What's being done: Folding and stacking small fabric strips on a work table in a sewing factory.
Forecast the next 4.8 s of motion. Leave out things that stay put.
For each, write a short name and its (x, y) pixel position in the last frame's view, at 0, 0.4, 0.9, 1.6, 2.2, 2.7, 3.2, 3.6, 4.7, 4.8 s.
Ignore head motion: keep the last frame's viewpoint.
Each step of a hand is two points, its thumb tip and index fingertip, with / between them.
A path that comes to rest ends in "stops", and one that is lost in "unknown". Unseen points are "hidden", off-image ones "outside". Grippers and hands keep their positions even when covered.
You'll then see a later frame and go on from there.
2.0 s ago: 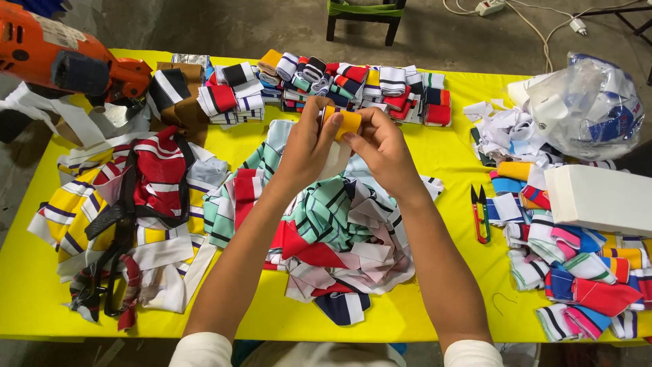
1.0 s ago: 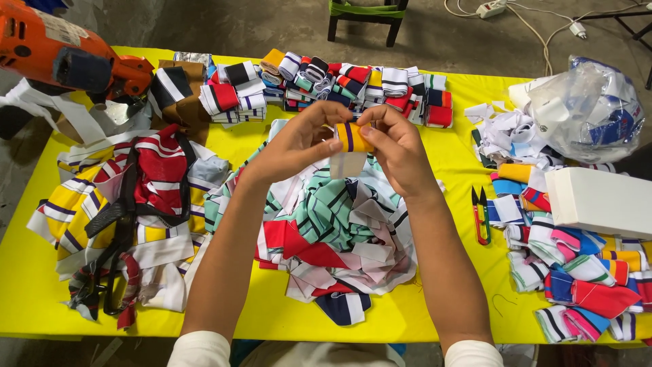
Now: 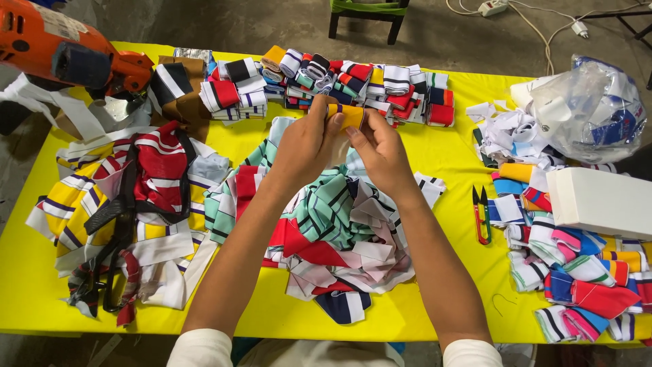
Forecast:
yellow fabric strip with navy stripe: (345, 116) (349, 115) (360, 132) (355, 125) (353, 122) (367, 125) (358, 127) (454, 87) (435, 66) (440, 73)
left hand: (343, 118)/(339, 109) (349, 123)/(341, 109) (338, 122)/(347, 101) (354, 128)/(350, 115) (345, 122)/(349, 107) (361, 137)/(371, 125) (349, 130)/(354, 117) (348, 145)/(351, 143) stops
right hand: (349, 129)/(344, 113) (352, 126)/(350, 115) (383, 125)/(373, 113) (355, 135)/(359, 111) (355, 135)/(354, 118) (385, 113)/(377, 104) (360, 129)/(363, 114) (463, 96)/(466, 89) (452, 72)/(460, 67) (451, 70)/(458, 60)

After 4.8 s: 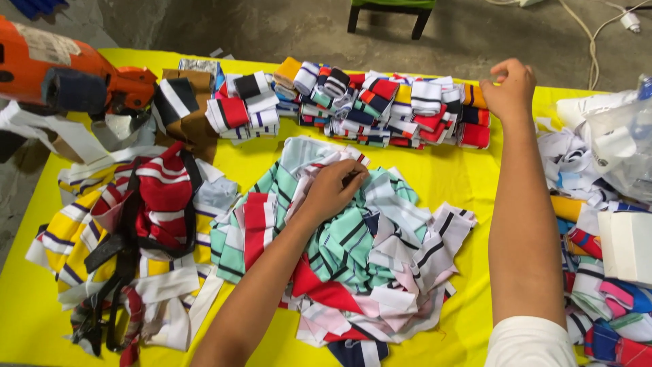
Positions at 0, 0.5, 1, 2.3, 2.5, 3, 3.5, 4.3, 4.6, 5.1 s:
mint green fabric strip with black stripe: (392, 199) (392, 199) (377, 159) (465, 149) (459, 170) (356, 188) (356, 184) (351, 177) (339, 165) (345, 164)
left hand: (363, 175)/(367, 173) (376, 177)/(375, 167) (346, 136)/(348, 154) (314, 188)/(319, 165) (306, 177)/(310, 159) (309, 179)/(317, 172) (321, 176)/(329, 170) (318, 157)/(324, 151) (310, 144)/(316, 138) (311, 136)/(317, 132)
right hand: (484, 86)/(492, 75) (485, 95)/(485, 90) (406, 186)/(391, 184) outside/(634, 130) (631, 127)/(607, 137) (328, 261)/(320, 255) (297, 242)/(299, 247) (391, 157)/(392, 183) (371, 191)/(368, 196) (374, 225)/(344, 203)

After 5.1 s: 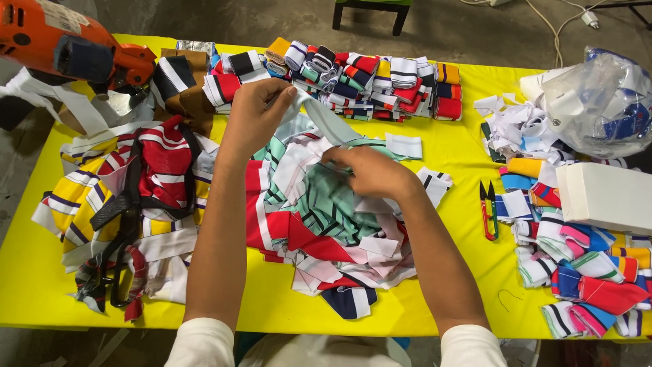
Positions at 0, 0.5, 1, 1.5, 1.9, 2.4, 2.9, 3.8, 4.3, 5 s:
mint green fabric strip with black stripe: (326, 120) (314, 113) (346, 116) (355, 122) (360, 129) (364, 113) (348, 126) (359, 144) (369, 137) (398, 116)
left hand: (293, 92)/(299, 90) (300, 94)/(309, 87) (346, 125)/(352, 90) (344, 121)/(351, 112) (351, 121)/(348, 137) (362, 115)/(359, 118) (344, 122)/(355, 111) (353, 156)/(368, 129) (360, 141)/(366, 117) (396, 109)/(387, 106)
right hand: (354, 179)/(327, 160) (339, 144)/(338, 136) (348, 122)/(350, 125) (366, 127)/(371, 116) (374, 119)/(366, 127) (381, 103)/(367, 110) (364, 129)/(363, 106) (369, 135)/(354, 132) (371, 127)/(363, 119) (401, 115)/(387, 109)

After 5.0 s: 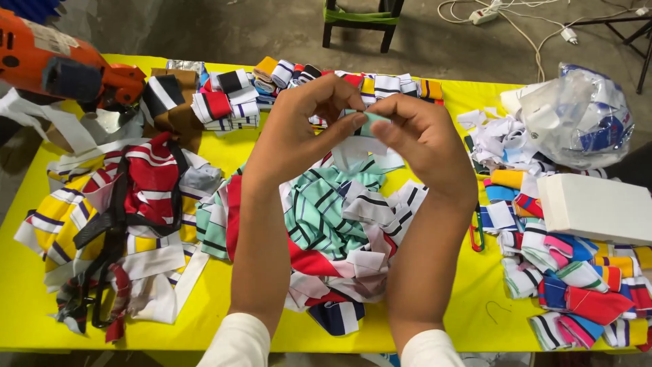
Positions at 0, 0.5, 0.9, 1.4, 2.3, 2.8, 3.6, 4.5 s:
mint green fabric strip with black stripe: (369, 124) (368, 103) (357, 101) (360, 101) (362, 98) (362, 100) (357, 94) (359, 117)
left hand: (365, 117)/(357, 114) (359, 107)/(340, 120) (352, 101)/(337, 112) (352, 93)/(349, 104) (357, 100)/(346, 106) (357, 102)/(356, 101) (355, 103)/(352, 100) (335, 115)/(354, 111)
right hand: (372, 123)/(360, 119) (370, 111)/(371, 109) (362, 105)/(357, 105) (364, 103)/(361, 102) (366, 108)/(363, 100) (362, 106)/(356, 97) (361, 103)/(357, 93) (380, 113)/(368, 104)

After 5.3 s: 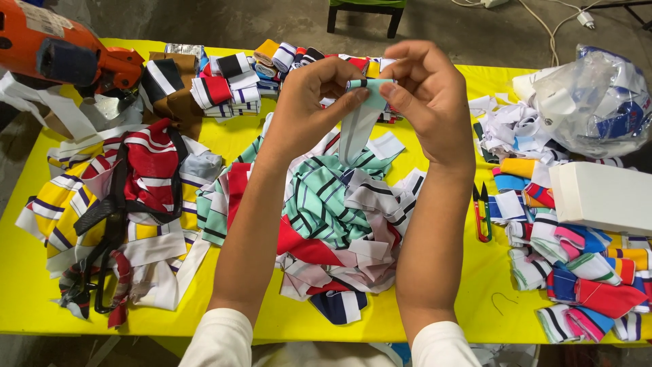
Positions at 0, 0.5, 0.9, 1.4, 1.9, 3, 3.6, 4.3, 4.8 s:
mint green fabric strip with black stripe: (370, 90) (365, 76) (362, 82) (360, 74) (358, 72) (377, 100) (371, 79) (367, 75) (422, 67)
left hand: (368, 90)/(362, 89) (363, 80)/(356, 84) (361, 74)/(359, 90) (365, 78)/(362, 84) (364, 70)/(351, 84) (347, 95)/(371, 87) (364, 70)/(362, 74) (358, 67)/(360, 60) (390, 118)/(388, 68)
right hand: (381, 86)/(388, 57) (378, 74)/(372, 70) (377, 75)/(370, 76) (371, 80)/(366, 75) (369, 81)/(363, 72) (414, 77)/(385, 83) (381, 66)/(388, 34) (379, 71)/(371, 62) (455, 47)/(455, 47)

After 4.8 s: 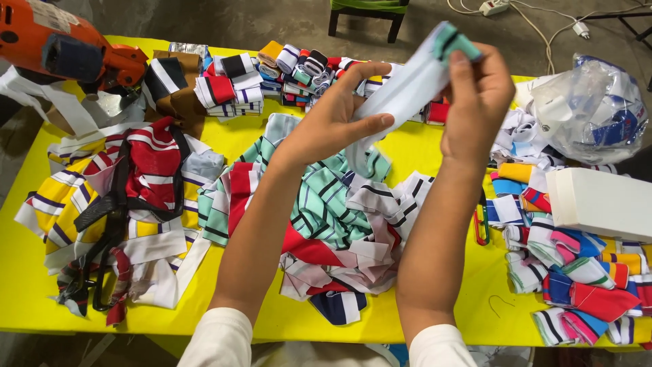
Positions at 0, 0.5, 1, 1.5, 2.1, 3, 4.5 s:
mint green fabric strip with black stripe: (423, 71) (422, 83) (377, 95) (375, 84) (368, 81) (372, 102) (372, 88)
left hand: (391, 120)/(390, 72) (310, 128)/(324, 84) (366, 101)/(355, 106) (370, 88)/(359, 99) (364, 83)/(366, 80) (364, 92)/(374, 87) (371, 88)/(371, 80)
right hand: (456, 53)/(455, 53) (520, 59)/(517, 59) (385, 90)/(382, 87) (384, 86)/(381, 77) (377, 88)/(374, 77) (388, 101)/(383, 90) (382, 84)/(388, 68)

